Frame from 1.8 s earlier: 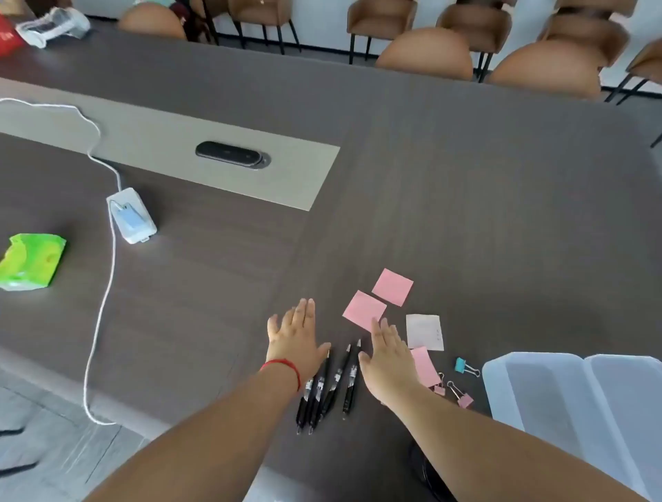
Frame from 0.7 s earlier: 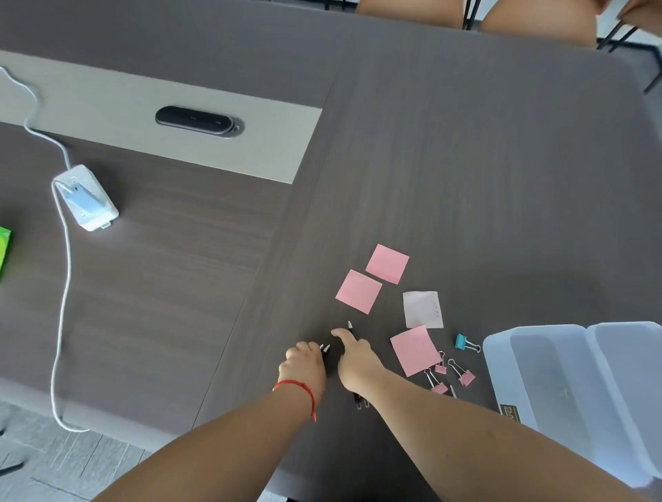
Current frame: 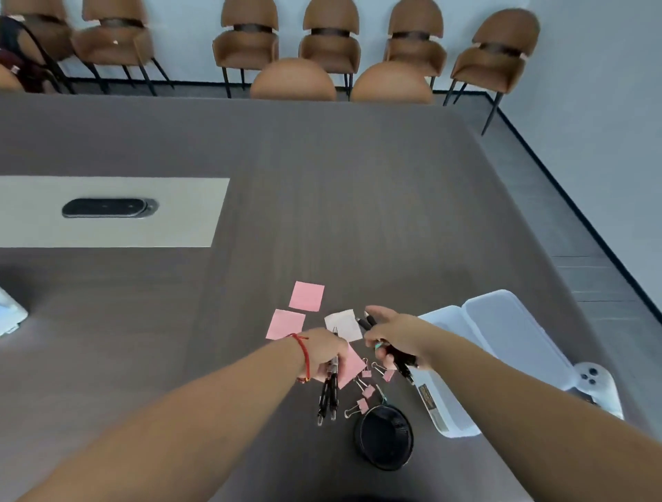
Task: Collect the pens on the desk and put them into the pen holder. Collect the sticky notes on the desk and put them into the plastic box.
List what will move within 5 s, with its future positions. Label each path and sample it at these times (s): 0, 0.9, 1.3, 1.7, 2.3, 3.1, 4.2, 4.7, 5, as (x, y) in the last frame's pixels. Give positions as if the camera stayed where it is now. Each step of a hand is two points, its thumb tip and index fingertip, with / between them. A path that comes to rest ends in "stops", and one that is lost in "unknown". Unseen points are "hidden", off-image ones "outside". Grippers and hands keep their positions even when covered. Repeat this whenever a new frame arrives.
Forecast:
bunch of black pens: (329, 391) (373, 439) (379, 434) stops
bunch of black pens: (393, 354) (429, 455) (408, 444) (402, 448) (400, 442) stops
pink sticky note: (286, 325) (286, 325) (286, 325) (286, 325) (292, 323) (301, 303) (355, 308) (405, 311) (450, 328)
pink sticky note: (306, 296) (306, 296) (306, 296) (306, 296) (306, 296) (315, 294) (354, 309) (403, 312) (448, 328)
pink sticky note: (351, 365) (351, 365) (351, 365) (351, 365) (344, 363) (345, 327) (358, 307) (408, 311) (450, 328)
pale pink sticky note: (343, 325) (343, 325) (343, 325) (343, 325) (343, 325) (344, 330) (357, 304) (408, 307) (453, 328)
left hand: (341, 368)/(345, 374) (389, 440)/(397, 448) (390, 438)/(398, 444) (386, 413)/(361, 424) (294, 344)/(276, 335) (300, 308)/(301, 312) (357, 327)/(350, 311) (403, 314)/(409, 311) (426, 333)/(429, 331)
right hand: (369, 340)/(361, 313) (411, 449)/(406, 456) (403, 439)/(410, 450) (410, 428)/(410, 426) (351, 358)/(359, 343) (361, 317)/(362, 320) (359, 312)/(364, 317) (425, 313)/(429, 311) (476, 333)/(470, 337)

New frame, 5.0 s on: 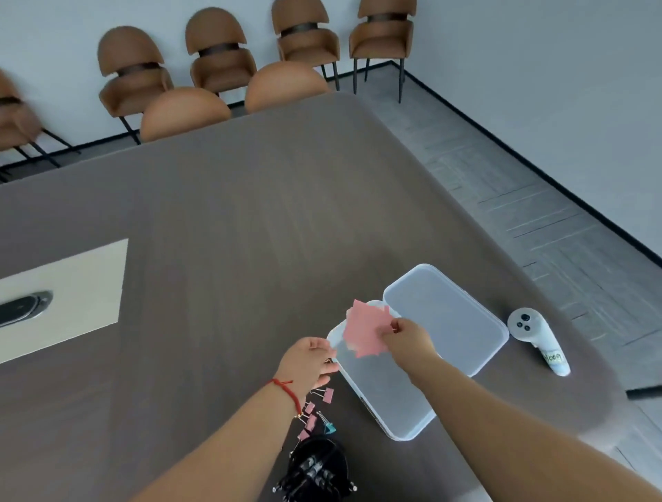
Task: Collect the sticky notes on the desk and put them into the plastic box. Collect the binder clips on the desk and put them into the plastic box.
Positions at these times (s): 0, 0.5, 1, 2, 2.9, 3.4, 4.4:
pink sticky note: (367, 328) (356, 354) (377, 353) stops
pink sticky note: (367, 328) (356, 354) (377, 353) stops
pink sticky note: (367, 328) (356, 354) (377, 353) stops
pale pink sticky note: (367, 328) (355, 355) (360, 354) (370, 354) stops
pink binder clip: (268, 453) (268, 453) (268, 453) hidden (288, 425) (319, 339) hidden
left hand: (330, 350)/(331, 347) (326, 361)/(331, 359) (264, 409)/(263, 398) (301, 441)/(312, 418) (281, 433)/(287, 422) (315, 347)/(319, 338) (361, 327)/(363, 335)
right hand: (385, 329)/(381, 334) (373, 349)/(371, 343) (343, 351)/(339, 332) (319, 419)/(310, 402) (314, 399)/(308, 399) (402, 376)/(396, 375) (378, 345)/(373, 331)

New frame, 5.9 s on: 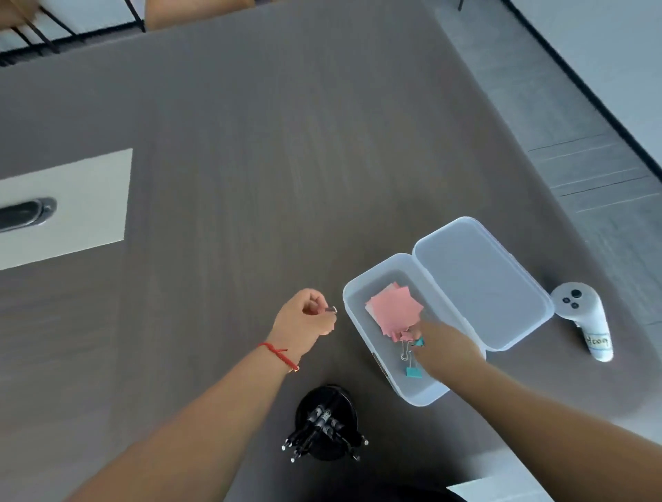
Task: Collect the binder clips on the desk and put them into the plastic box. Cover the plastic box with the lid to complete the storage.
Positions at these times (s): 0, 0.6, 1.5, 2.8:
pink binder clip: (329, 309) (422, 320) hidden hidden
translucent plastic box lid: (482, 283) (482, 283) (475, 281) (420, 324)
left hand: (331, 318)/(325, 314) (407, 324)/(412, 319) (368, 328)/(366, 320) (316, 348)/(328, 347)
right hand: (419, 341)/(415, 333) (449, 356)/(433, 346) (519, 272)/(530, 254) (379, 354)/(378, 323)

